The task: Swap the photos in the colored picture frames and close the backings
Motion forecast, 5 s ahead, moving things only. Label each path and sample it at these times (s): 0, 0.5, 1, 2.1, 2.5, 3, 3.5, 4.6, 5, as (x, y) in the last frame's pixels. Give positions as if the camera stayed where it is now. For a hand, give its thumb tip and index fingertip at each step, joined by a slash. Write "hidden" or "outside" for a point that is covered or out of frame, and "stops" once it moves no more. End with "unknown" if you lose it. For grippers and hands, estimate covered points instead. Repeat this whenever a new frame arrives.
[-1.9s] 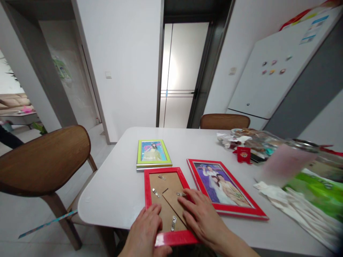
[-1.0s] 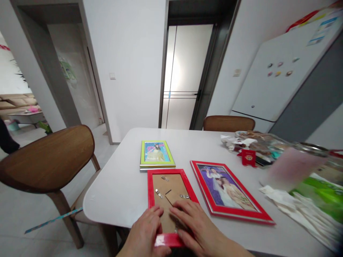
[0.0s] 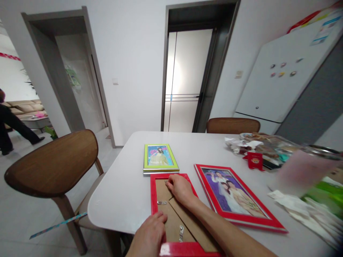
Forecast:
red picture frame with couple photo: (174, 209) (173, 208) (185, 192) (230, 190) stops
green picture frame: (160, 157) (160, 157) (160, 157) (160, 157) (160, 157) (161, 187) (171, 214) (167, 210) (165, 209)
larger brown backing board with stand: hidden hidden hidden hidden hidden hidden (173, 215) (165, 210) (164, 209)
photo of woman in yellow dress: (160, 156) (160, 156) (160, 156) (160, 156) (160, 155) (163, 185) hidden hidden hidden
left hand: outside/(170, 229) (167, 235)/(173, 229) (191, 220)/(186, 211) (197, 202)/(188, 186) (156, 182)/(153, 177) (157, 196)/(156, 186) outside/(194, 231) (147, 214)/(147, 194) (146, 214)/(147, 194)
right hand: (169, 182)/(169, 184) (172, 175)/(173, 179) (199, 206)/(183, 204) (236, 176)/(235, 170) (162, 172)/(159, 165) (168, 197)/(169, 178) (187, 205)/(183, 188) (161, 184)/(159, 185) (158, 184)/(155, 183)

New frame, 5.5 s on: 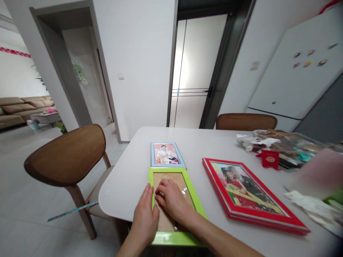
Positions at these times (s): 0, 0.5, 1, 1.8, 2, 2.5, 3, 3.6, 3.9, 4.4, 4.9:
green picture frame: (174, 203) (173, 199) (176, 201) (180, 200) (182, 200) (181, 199) (181, 200) (184, 202) stops
larger brown backing board with stand: (174, 202) (173, 197) (175, 195) (127, 197) stops
photo of woman in yellow dress: hidden hidden hidden (178, 198) (178, 197) (147, 190) (150, 198) (150, 197) (151, 190) (184, 195) (181, 196)
left hand: (155, 206)/(155, 187) (154, 201)/(154, 184) (161, 197)/(159, 188) (116, 191)/(112, 183) (156, 205)/(151, 185) (138, 196)/(135, 180) (131, 210)/(132, 198) (144, 228)/(153, 201) (148, 214)/(156, 193) (166, 205)/(159, 187) (173, 225)/(176, 209)
right hand: (157, 194)/(157, 197) (175, 219)/(171, 217) (183, 207)/(177, 193) (198, 192)/(194, 176) (196, 190)/(197, 170) (198, 190)/(197, 174) (198, 193)/(194, 180) (165, 191)/(165, 179) (161, 183)/(156, 176) (195, 183)/(189, 173) (189, 182)/(184, 177)

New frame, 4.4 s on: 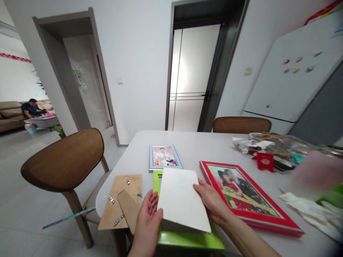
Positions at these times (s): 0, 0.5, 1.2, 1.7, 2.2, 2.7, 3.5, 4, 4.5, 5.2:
green picture frame: (181, 209) (181, 209) (181, 209) (181, 209) (179, 202) (179, 201) (177, 199) (177, 201) stops
larger brown backing board with stand: (123, 201) (123, 201) (126, 199) (177, 201) (179, 200) (179, 199) (177, 196) (176, 199) (173, 198) (173, 199)
left hand: (163, 209)/(156, 191) (170, 230)/(174, 213) (110, 220)/(114, 204) (167, 228)/(170, 208) (179, 244)/(174, 216) (178, 247)/(172, 227) (171, 244)/(168, 230) (168, 246)/(167, 231) (168, 247)/(167, 231) (168, 250)/(165, 234)
right hand: (192, 187)/(186, 177) (186, 186)/(181, 181) (126, 230)/(128, 204) (196, 225)/(186, 209) (195, 218)/(188, 208) (192, 191)/(188, 193) (192, 194)/(189, 198) (174, 181)/(171, 183) (169, 175)/(170, 177) (161, 199)/(161, 205)

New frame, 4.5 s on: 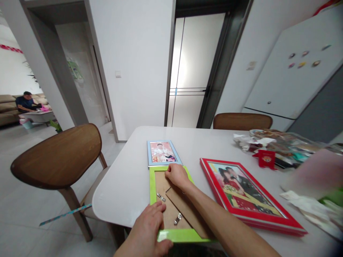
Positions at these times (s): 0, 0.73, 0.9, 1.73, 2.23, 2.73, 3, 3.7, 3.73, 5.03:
green picture frame: (175, 201) (176, 202) (175, 203) (172, 202) (176, 202) (224, 194) (248, 177) (243, 187) stops
light blue picture frame: (163, 153) (163, 153) (163, 153) (163, 153) (163, 153) (163, 153) (163, 153) (163, 153) (163, 153) (153, 187)
larger brown backing board with stand: (174, 200) (175, 200) (175, 201) (173, 201) (176, 201) (223, 187) hidden hidden hidden hidden
photo of woman in yellow dress: hidden hidden hidden hidden hidden hidden (251, 175) (242, 184) stops
left hand: (168, 249)/(167, 232) (167, 252)/(165, 235) (166, 251)/(164, 235) (162, 246)/(162, 234) (178, 254)/(178, 231) (228, 229)/(202, 197) (245, 205)/(221, 173) (209, 197)/(208, 180) (202, 190)/(200, 174) (149, 203)/(137, 182)
right hand: (168, 172)/(169, 174) (160, 198)/(160, 204) (160, 199)/(159, 203) (186, 234)/(174, 232) (205, 205)/(199, 190) unknown

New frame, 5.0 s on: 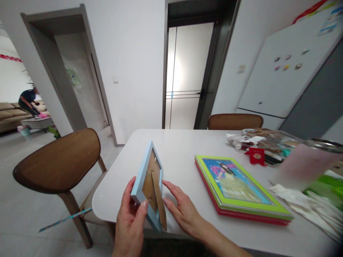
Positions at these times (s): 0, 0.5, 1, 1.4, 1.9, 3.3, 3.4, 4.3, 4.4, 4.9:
light blue picture frame: (150, 186) (160, 196) (162, 195) (162, 195) (162, 195) (163, 195) (164, 195) (166, 193) stops
smaller brown backing board with stand: (153, 186) (159, 193) (161, 191) (161, 191) (161, 192) (162, 193) (162, 193) (136, 189) (127, 192) (124, 197)
pink portrait photo with cream printed back: (160, 153) (160, 153) (160, 153) (160, 153) (160, 153) (160, 153) (160, 153) (160, 153) (160, 153) (168, 192)
left hand: (144, 197)/(134, 179) (142, 224)/(137, 204) (155, 230)/(157, 214) (154, 229)/(155, 219) (154, 229)/(156, 222) (156, 229)/(157, 220) (157, 230)/(157, 220) (125, 189)/(122, 182) (117, 192)/(115, 185) (129, 196)/(127, 183)
right hand: (166, 200)/(163, 182) (172, 214)/(164, 198) (162, 212)/(157, 213) (151, 196)/(148, 194) (149, 188)/(148, 189) (162, 176)/(158, 170) (164, 183)/(162, 174) (177, 187)/(175, 176) (182, 189)/(181, 177) (186, 187)/(185, 172)

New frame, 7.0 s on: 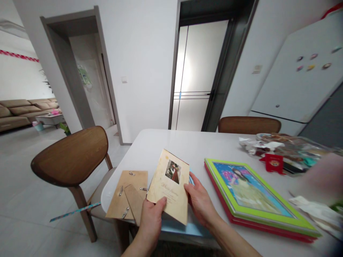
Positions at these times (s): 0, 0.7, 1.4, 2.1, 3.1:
light blue picture frame: (181, 205) (181, 205) (181, 205) (181, 205) (180, 196)
smaller brown backing board with stand: (129, 194) (129, 194) (129, 194) (159, 194) (179, 195)
pink portrait photo with cream printed back: (170, 186) (180, 193) (177, 196) (184, 184) hidden
left hand: (163, 194)/(162, 184) (168, 217)/(171, 204) (136, 228)/(141, 199) (150, 218)/(147, 196) (175, 235)/(172, 223)
right hand: (183, 182)/(185, 171) (191, 185)/(186, 175) (184, 191)/(180, 182) (174, 216)/(164, 196) (194, 189)/(189, 188)

